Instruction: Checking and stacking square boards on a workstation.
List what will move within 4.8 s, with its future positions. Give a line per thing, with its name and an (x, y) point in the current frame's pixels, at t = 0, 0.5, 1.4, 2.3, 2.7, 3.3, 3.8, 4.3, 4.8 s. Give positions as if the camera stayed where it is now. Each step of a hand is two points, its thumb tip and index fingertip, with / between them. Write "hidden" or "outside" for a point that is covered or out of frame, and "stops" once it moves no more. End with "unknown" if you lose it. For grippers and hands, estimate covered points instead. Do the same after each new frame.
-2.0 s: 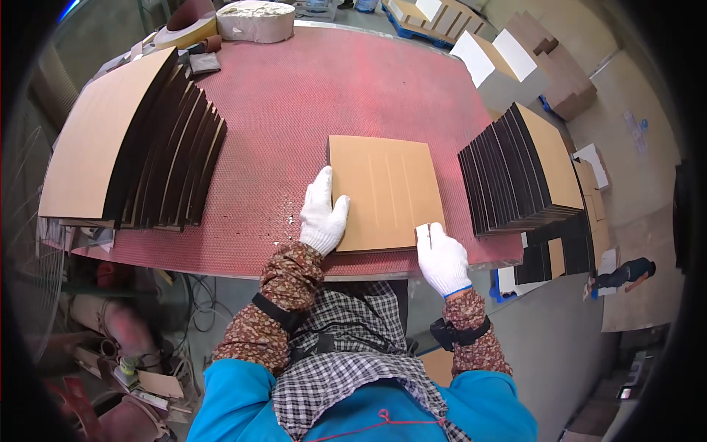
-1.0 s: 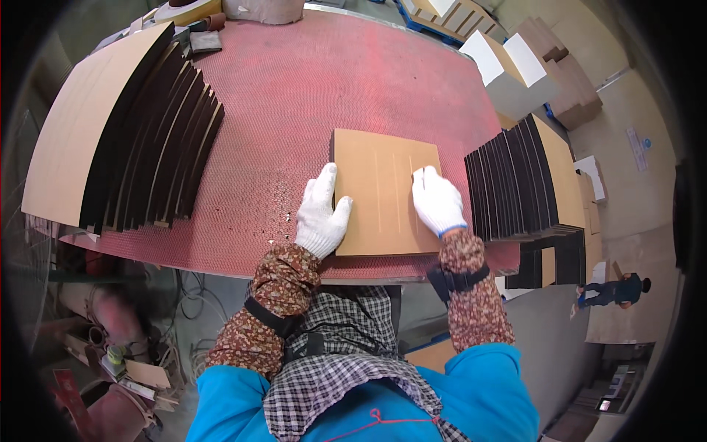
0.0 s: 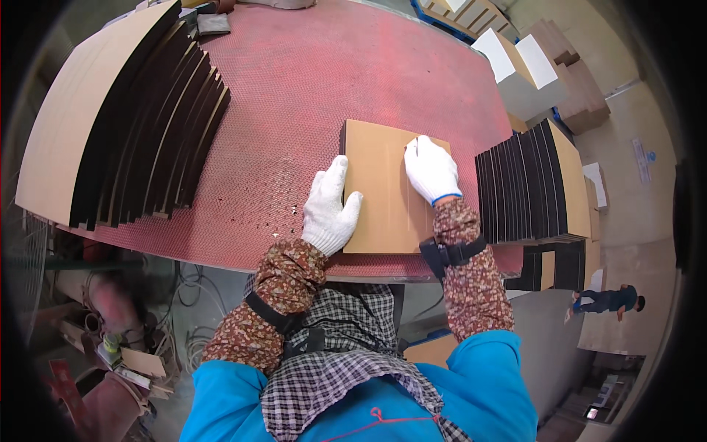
small white sanding block: (413, 145) (416, 233) (399, 143) (447, 238) (442, 258) (216, 301) (87, 247) (353, 218) (430, 234)
tan square board with black edges: (395, 188) (395, 188) (395, 188) (400, 188) (392, 191) (89, 125) (84, 93) (77, 104) (77, 104)
left hand: (354, 195)/(340, 159) (355, 193)/(339, 158) (357, 195)/(341, 159) (352, 220)/(334, 196) (329, 209)/(317, 183) (20, 201)/(34, 175) (22, 162)/(34, 150) (198, 281)/(182, 237) (351, 201)/(345, 166)
right hand: (412, 148)/(418, 151) (408, 236)/(417, 236) (392, 150)/(400, 150) (445, 236)/(448, 241) (445, 249)/(434, 250) (207, 297)/(200, 246) (83, 251)/(93, 221) (351, 230)/(350, 215) (427, 241)/(431, 235)

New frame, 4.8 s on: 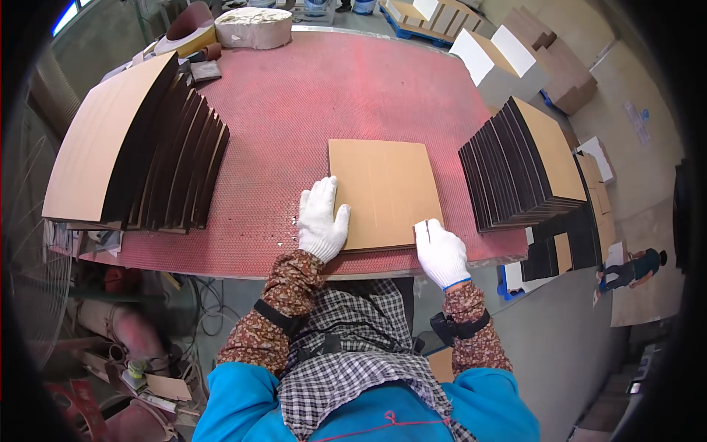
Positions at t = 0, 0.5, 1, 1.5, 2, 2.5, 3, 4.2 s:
small white sanding block: (423, 229) (412, 190) (410, 168) (409, 234) (392, 156) (405, 222) (384, 199) (435, 232)
right hand: (421, 236)/(424, 230) (410, 190)/(417, 194) (409, 171)/(416, 172) (406, 233)/(415, 237) (391, 157)/(400, 162) (401, 218)/(410, 223) (381, 197)/(390, 203) (434, 226)/(438, 232)

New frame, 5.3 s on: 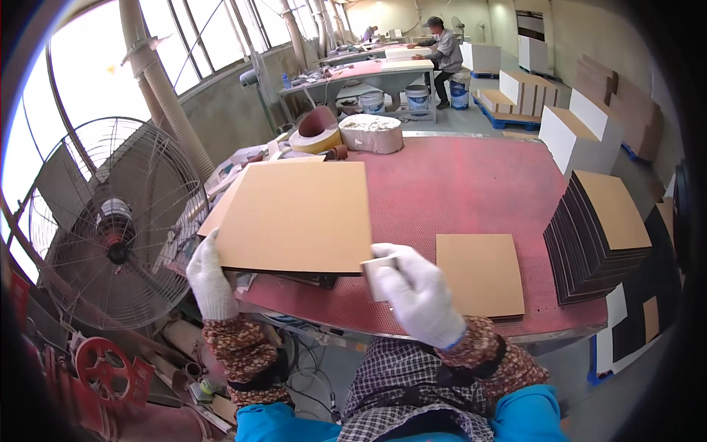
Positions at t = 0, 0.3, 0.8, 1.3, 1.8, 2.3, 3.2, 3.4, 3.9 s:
small white sanding block: (379, 277) (289, 277) (381, 269) (506, 308) (502, 283) (499, 257) (486, 249) (489, 253) (479, 308)
tan square board with black edges: (296, 215) (263, 207) (254, 202) stops
left hand: (209, 239)/(224, 232) (193, 232)/(198, 238) (234, 270)/(227, 253) (450, 295)/(436, 269) (448, 301)/(436, 272) (448, 298)/(438, 272) stops
right hand: (380, 267)/(375, 255) (290, 268)/(294, 266) (383, 280)/(382, 272) (506, 314)/(509, 307) (501, 281)/(507, 286) (498, 257)/(504, 260) (484, 253)/(491, 256) (485, 254)/(492, 257) (476, 307)/(485, 311)

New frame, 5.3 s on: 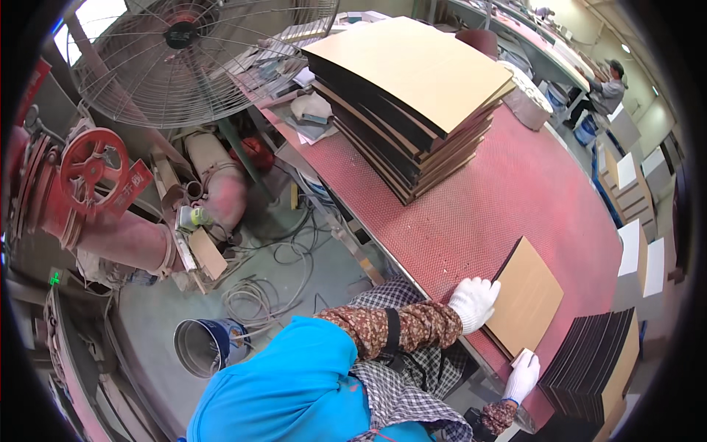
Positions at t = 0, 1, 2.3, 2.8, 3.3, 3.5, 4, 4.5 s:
small white sanding block: (524, 357) (527, 286) (507, 342) (509, 349) (535, 305) (542, 293) (508, 346) (525, 306)
tan square board with black edges: (524, 298) (481, 134) (437, 67) stops
left hand: (489, 310)/(491, 285) (374, 82)/(390, 70) (486, 275)/(494, 251) (489, 296)/(500, 269) stops
right hand: (529, 351)/(526, 357) (544, 281)/(537, 254) (500, 341)/(507, 332) (505, 351)/(508, 351) (535, 304)/(534, 311) (541, 292)/(543, 297) (509, 341)/(509, 348) (524, 303)/(524, 310)

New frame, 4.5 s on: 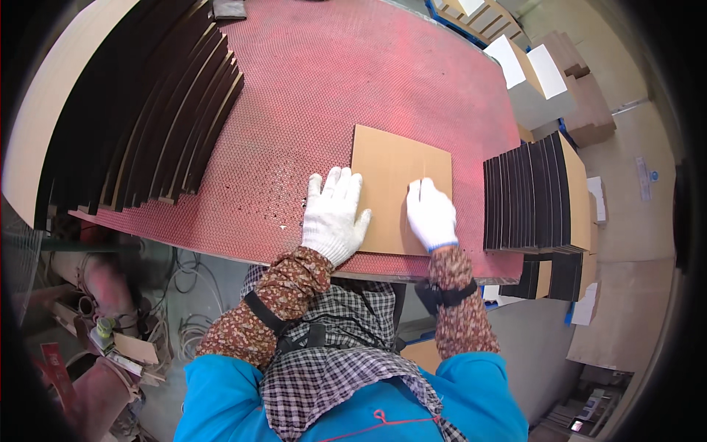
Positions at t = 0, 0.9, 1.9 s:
small white sanding block: (416, 188) (403, 235) (399, 216)
right hand: (413, 186)/(419, 191) (398, 235)/(405, 238) (394, 217)/(402, 221)

